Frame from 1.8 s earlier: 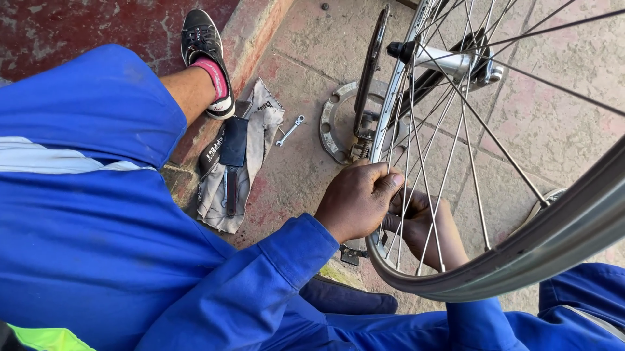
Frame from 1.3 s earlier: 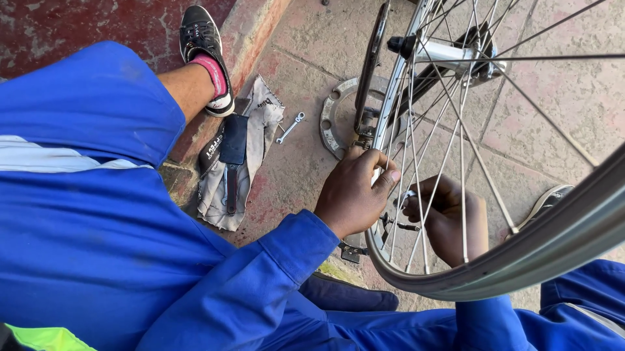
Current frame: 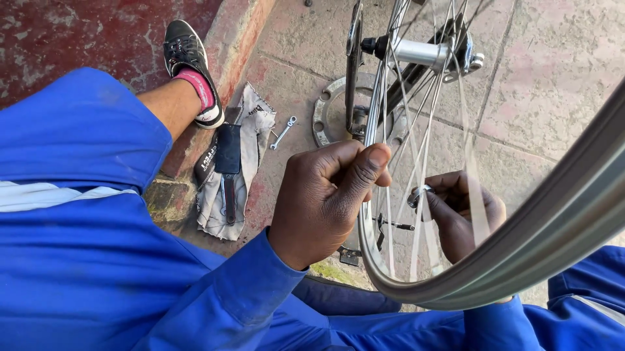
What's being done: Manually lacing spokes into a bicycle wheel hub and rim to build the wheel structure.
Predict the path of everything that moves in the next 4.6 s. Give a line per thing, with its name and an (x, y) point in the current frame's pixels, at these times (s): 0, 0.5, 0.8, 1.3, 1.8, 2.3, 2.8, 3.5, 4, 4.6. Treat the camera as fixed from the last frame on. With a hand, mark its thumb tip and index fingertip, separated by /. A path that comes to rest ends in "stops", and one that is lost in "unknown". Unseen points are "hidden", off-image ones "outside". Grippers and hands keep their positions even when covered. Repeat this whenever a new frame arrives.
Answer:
left hand: (383, 156)/(383, 190) (377, 153)/(377, 184) (346, 176)/(343, 184) (339, 186)/(337, 192) (343, 165)/(349, 168) (349, 157)/(355, 161) (376, 156)/(371, 156) (391, 165)/(379, 159) (358, 164)/(358, 157) (360, 165)/(374, 166)
right hand: (425, 194)/(428, 186) (423, 196)/(427, 185) (422, 193)/(429, 184) (416, 195)/(424, 184) (421, 194)/(426, 187) (415, 195)/(422, 189) stops

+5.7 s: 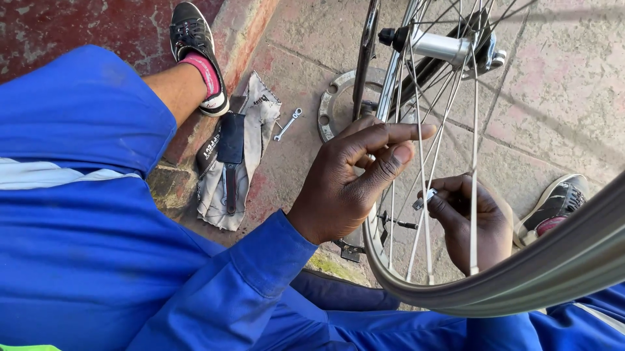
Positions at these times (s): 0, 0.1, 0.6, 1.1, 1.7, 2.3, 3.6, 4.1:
small round metal spoke wrench: (425, 199) (425, 199) (423, 196) (420, 196) (412, 208) (389, 218) (389, 224) (383, 219)
left hand: (407, 156)/(427, 135) (405, 155)/(424, 140) (398, 151)/(412, 152) (374, 147)/(386, 149) (386, 160)/(373, 136) (393, 173)/(396, 176) stops
right hand: (431, 202)/(433, 188) (427, 197)/(427, 190) (425, 197)/(428, 183) (424, 198)/(426, 183) (403, 203)/(409, 194) (381, 217)/(387, 210) (393, 226)/(393, 216) (385, 224)/(398, 220)

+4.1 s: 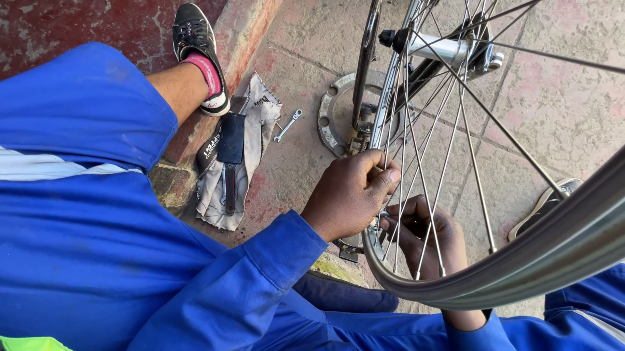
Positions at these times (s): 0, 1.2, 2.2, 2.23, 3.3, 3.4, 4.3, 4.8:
small round metal spoke wrench: (383, 220) hidden (381, 216) (381, 216) (427, 193) (428, 194) (427, 196) (423, 199)
left hand: (391, 175)/(392, 179) (392, 196)/(386, 200) (387, 173)/(382, 184) (386, 173)/(382, 184) (359, 158)/(358, 159) (355, 153)/(357, 154) (368, 150)/(376, 151) (386, 148)/(388, 156)
right hand: (385, 225)/(397, 221) (384, 215)/(384, 217) (375, 231)/(375, 210) (376, 230)/(376, 209) (421, 200)/(435, 184) (423, 201)/(437, 183) (412, 203)/(425, 186) (417, 208)/(424, 191)

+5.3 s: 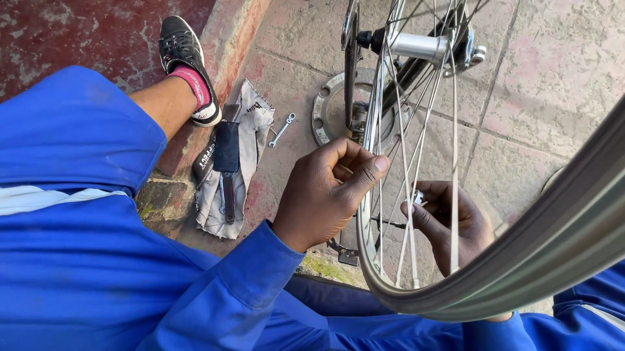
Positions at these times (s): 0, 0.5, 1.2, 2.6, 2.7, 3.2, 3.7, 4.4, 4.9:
silver spoked bicycle wheel: (423, 47) (425, 47) (414, 50) (414, 44) (416, 45) (403, 47) (392, 50) (413, 43) (404, 46)
small round metal spoke wrench: (417, 198) (415, 199) (412, 200) (408, 198) (409, 198) (406, 197) stops
left hand: (381, 169)/(371, 175) (370, 169)/(370, 168) (381, 157)/(387, 158) (370, 155)/(364, 172) (367, 155)/(366, 161) (377, 157)/(383, 162) (388, 165)/(407, 133) (367, 160)/(366, 169) (383, 163)/(383, 166)

